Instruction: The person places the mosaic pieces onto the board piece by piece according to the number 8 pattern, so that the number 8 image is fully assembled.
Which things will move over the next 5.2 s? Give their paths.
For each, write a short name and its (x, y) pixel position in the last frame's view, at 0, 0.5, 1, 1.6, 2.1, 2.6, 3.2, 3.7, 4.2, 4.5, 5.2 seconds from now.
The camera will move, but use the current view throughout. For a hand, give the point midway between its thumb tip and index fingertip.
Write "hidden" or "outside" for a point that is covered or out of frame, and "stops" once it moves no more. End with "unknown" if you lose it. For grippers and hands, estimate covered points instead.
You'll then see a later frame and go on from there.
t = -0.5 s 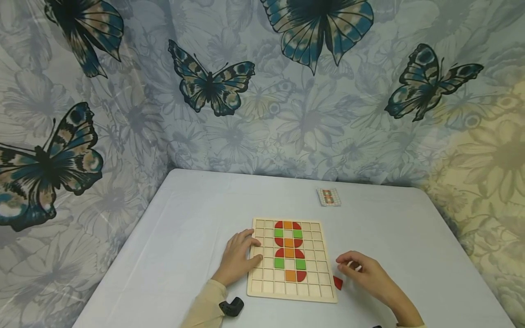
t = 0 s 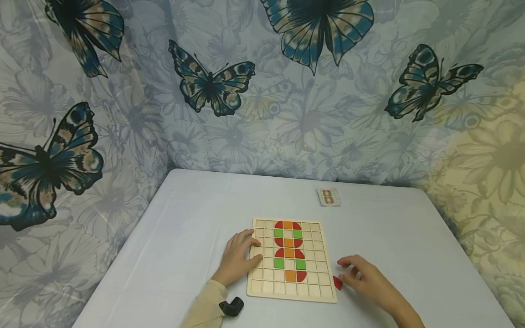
red quarter-circle mosaic tile: (338, 282) (338, 282) (338, 281) (340, 280) (340, 283) (342, 277) (327, 252) (304, 247) (290, 252) (286, 256) (283, 267)
right hand: (345, 272) (343, 283) (341, 284) (342, 284) (345, 287) (348, 281) (334, 254) (313, 249) (298, 255) (293, 259) (291, 271)

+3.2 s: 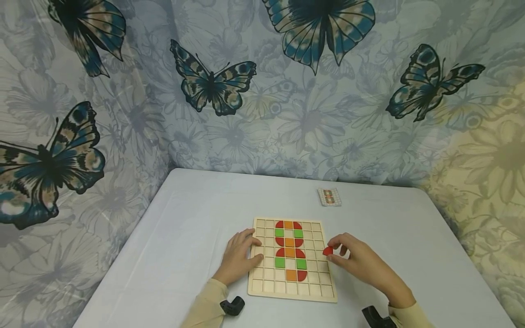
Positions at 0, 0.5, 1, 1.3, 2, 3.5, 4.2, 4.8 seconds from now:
red quarter-circle mosaic tile: (328, 251) (305, 246) (291, 251) (287, 255) (284, 267) (280, 273) stops
right hand: (335, 254) (314, 248) (299, 254) (293, 259) (292, 270) (286, 277) stops

